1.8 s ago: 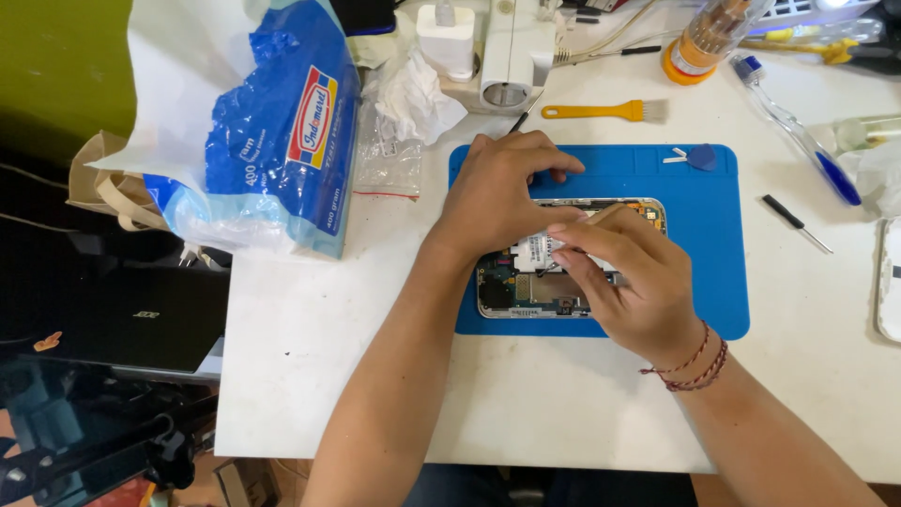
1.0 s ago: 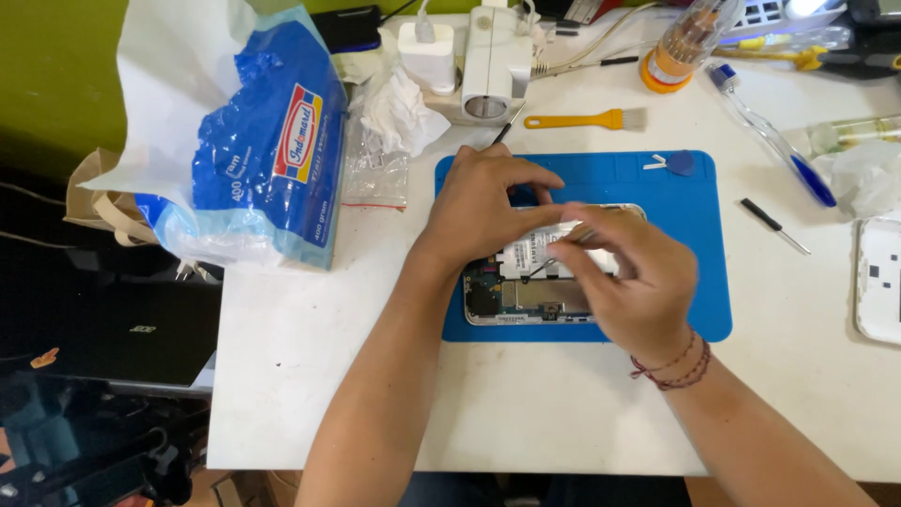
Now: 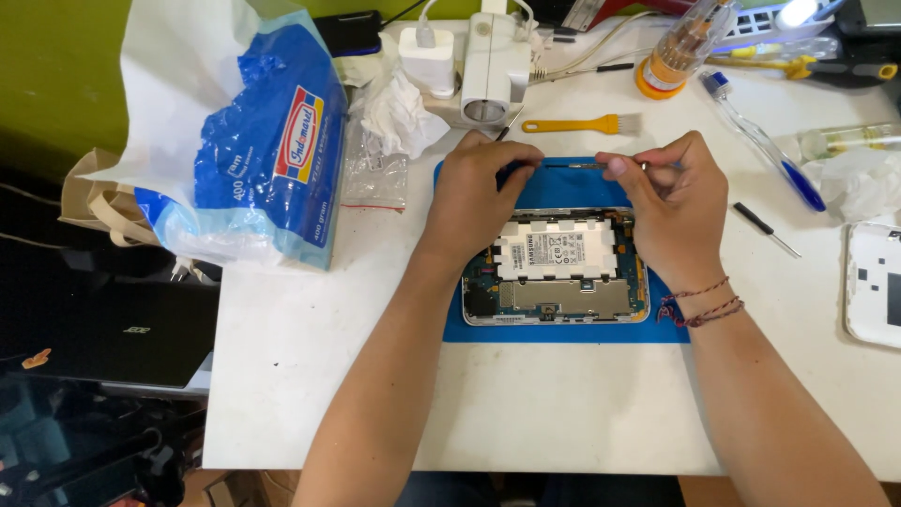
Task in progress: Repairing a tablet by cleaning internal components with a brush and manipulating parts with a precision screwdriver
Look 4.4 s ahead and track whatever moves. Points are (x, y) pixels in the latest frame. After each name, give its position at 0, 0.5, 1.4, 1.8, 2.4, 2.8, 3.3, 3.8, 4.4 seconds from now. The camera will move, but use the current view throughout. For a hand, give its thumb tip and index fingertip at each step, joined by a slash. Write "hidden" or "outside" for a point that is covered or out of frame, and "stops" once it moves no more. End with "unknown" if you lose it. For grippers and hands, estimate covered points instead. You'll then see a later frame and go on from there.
left hand: (527, 169)/(541, 156) (548, 184)/(551, 168) (550, 183)/(555, 178) (552, 189)/(558, 180) (552, 188)/(557, 180) (548, 192)/(555, 179) (536, 180)/(545, 168) (539, 183)/(547, 172) (547, 191)/(547, 179)
right hand: (613, 155)/(640, 160) (634, 156)/(659, 170) (638, 156)/(662, 169) (642, 156)/(662, 170) (647, 154)/(666, 169) (644, 155)/(665, 168) (630, 157)/(654, 167) stops

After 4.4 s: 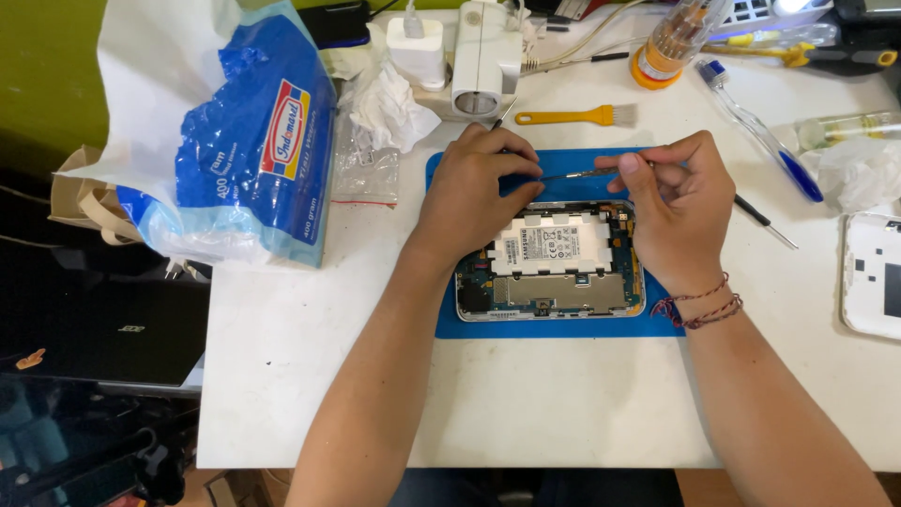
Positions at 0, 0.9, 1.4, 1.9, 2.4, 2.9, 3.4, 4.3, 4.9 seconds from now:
silver precision screwdriver: (605, 170) (605, 173) (605, 172) (604, 174) (676, 181) (637, 233) (632, 236) (623, 223) (626, 219)
left hand: (543, 185)/(544, 174) (541, 184)/(545, 177) (542, 183)/(545, 179) (543, 189)/(544, 178) (563, 211)/(549, 178) (562, 227)/(550, 179) (564, 227)/(550, 178) (559, 180)/(557, 180) (540, 217)/(567, 216)
right hand: (626, 154)/(651, 166) (626, 154)/(648, 166) (623, 156)/(646, 167) (623, 158)/(648, 169) (719, 137)/(723, 141) (654, 199)/(657, 193) (641, 208)/(651, 198) (659, 170)/(656, 176) (668, 159)/(662, 160)

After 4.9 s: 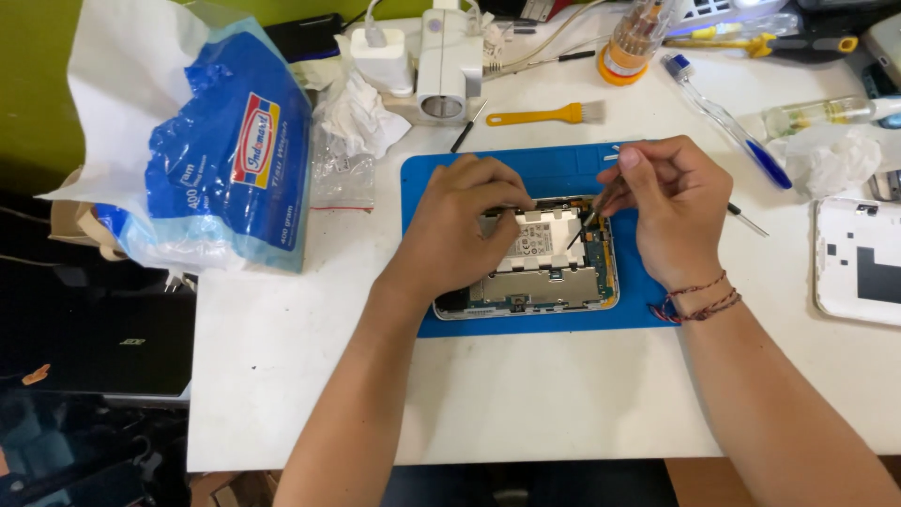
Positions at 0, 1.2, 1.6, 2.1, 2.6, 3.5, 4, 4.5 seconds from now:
silver precision screwdriver: (595, 213) (614, 195) (589, 223) (588, 229) (585, 226) stops
left hand: (508, 214)/(532, 212) (511, 237)/(505, 218) (521, 257)/(509, 223) (522, 254)/(509, 224) (542, 274)/(533, 248) (529, 254)/(530, 251) (527, 252)/(522, 255) (539, 273)/(526, 235)
right hand: (631, 152)/(627, 153) (622, 188)/(606, 180) (586, 219)/(579, 223) (580, 229)/(577, 230) (590, 222)/(588, 226) (585, 222)/(584, 224) stops

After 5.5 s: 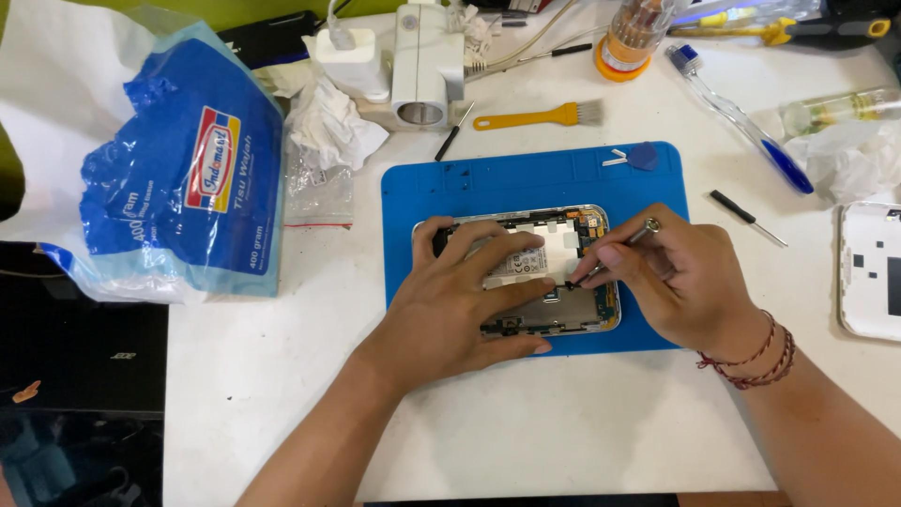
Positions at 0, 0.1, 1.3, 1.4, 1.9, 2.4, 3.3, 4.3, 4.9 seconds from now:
silver precision screwdriver: (614, 253) (611, 256) (588, 270) (589, 268) (587, 269) (582, 272) (651, 182) (535, 180) (530, 194)
left hand: (549, 345)/(548, 287) (548, 343)/(547, 288) (546, 344)/(548, 284) (546, 345)/(548, 285) (544, 346)/(549, 284) (544, 343)/(549, 284) (406, 196)/(404, 182) (413, 183)/(426, 185) (453, 206)/(452, 177)
right hand: (605, 251)/(606, 254) (603, 256)/(605, 255) (594, 276)/(591, 253) (599, 267)/(594, 249) (597, 260)/(593, 244) (584, 271)/(584, 254) (652, 169)/(664, 175) (561, 199)/(545, 179) (560, 207)/(542, 191)

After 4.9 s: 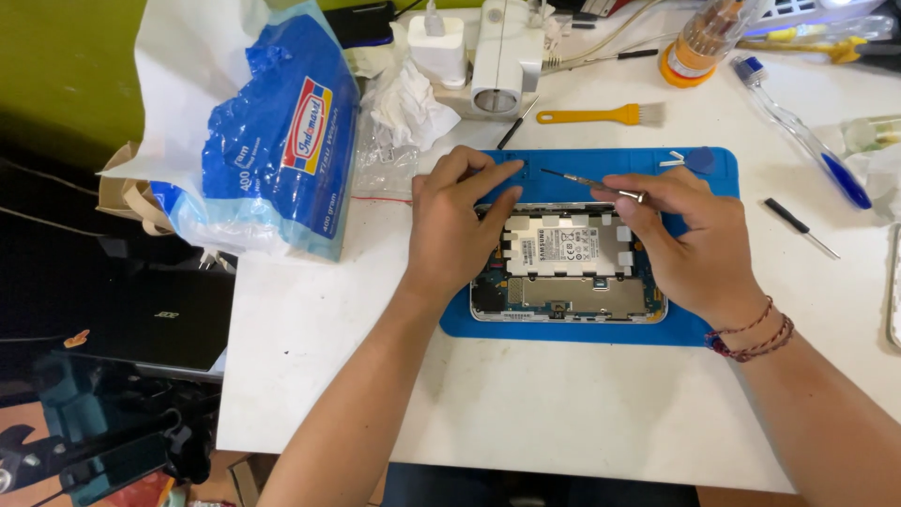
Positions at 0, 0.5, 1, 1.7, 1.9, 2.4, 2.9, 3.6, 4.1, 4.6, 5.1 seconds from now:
silver precision screwdriver: (594, 184) (582, 207) (579, 211) (580, 209) (580, 210) (598, 196) (756, 193) (698, 273) (665, 278) (654, 281) (652, 288)
left hand: (516, 191)/(519, 164) (523, 197)/(528, 190) (522, 199)/(531, 192) (522, 199)/(530, 195) (521, 200)/(530, 194) (546, 222)/(531, 168) (552, 224)/(536, 180) (551, 221)/(536, 197) stops
right hand: (624, 198)/(605, 183) (609, 225)/(594, 209) (609, 228)/(591, 212) (610, 225)/(593, 212) (610, 226)/(594, 210) (640, 207)/(622, 194) (816, 171)/(779, 170) (718, 268)/(688, 271) (680, 279)/(658, 270) (669, 282)/(644, 278) (661, 291)/(636, 286)

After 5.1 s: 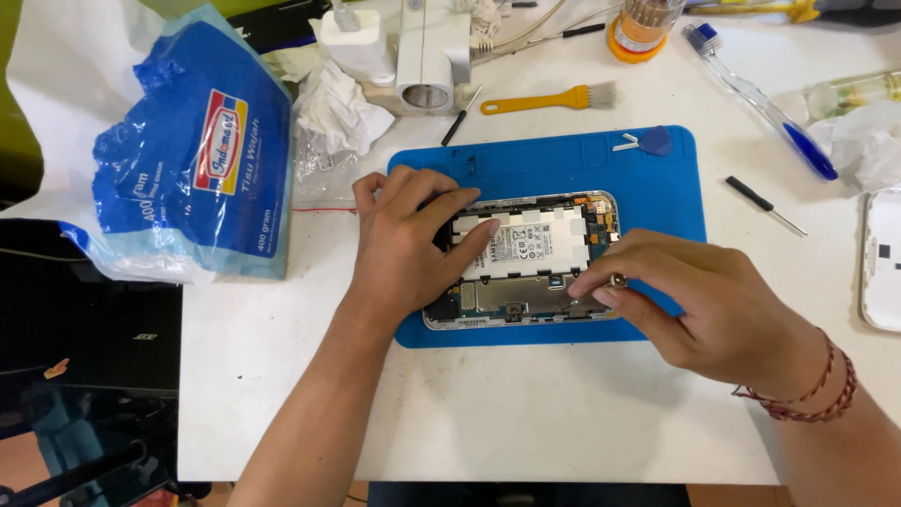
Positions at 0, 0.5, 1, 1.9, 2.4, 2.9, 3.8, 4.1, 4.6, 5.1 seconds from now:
silver precision screwdriver: (598, 289) (580, 288) (570, 301) (571, 294) (569, 293) (570, 293) (565, 300) (641, 218) (576, 183) (527, 126)
left hand: (495, 221)/(477, 195) (495, 222)/(477, 196) (495, 222)/(475, 197) (494, 222)/(476, 197) (495, 220)/(476, 197) (494, 222)/(476, 197) (496, 219)/(477, 197) (486, 209)/(475, 195) (436, 180)/(442, 164) (440, 181)/(450, 167)
right hand: (608, 292)/(582, 287) (596, 297)/(576, 271) (574, 314)/(579, 298) (574, 303)/(575, 286) (580, 301)/(571, 282) (569, 302)/(574, 275) (563, 298)/(562, 287) (640, 191)/(667, 157) (582, 183)/(612, 175) (536, 119)/(546, 111)

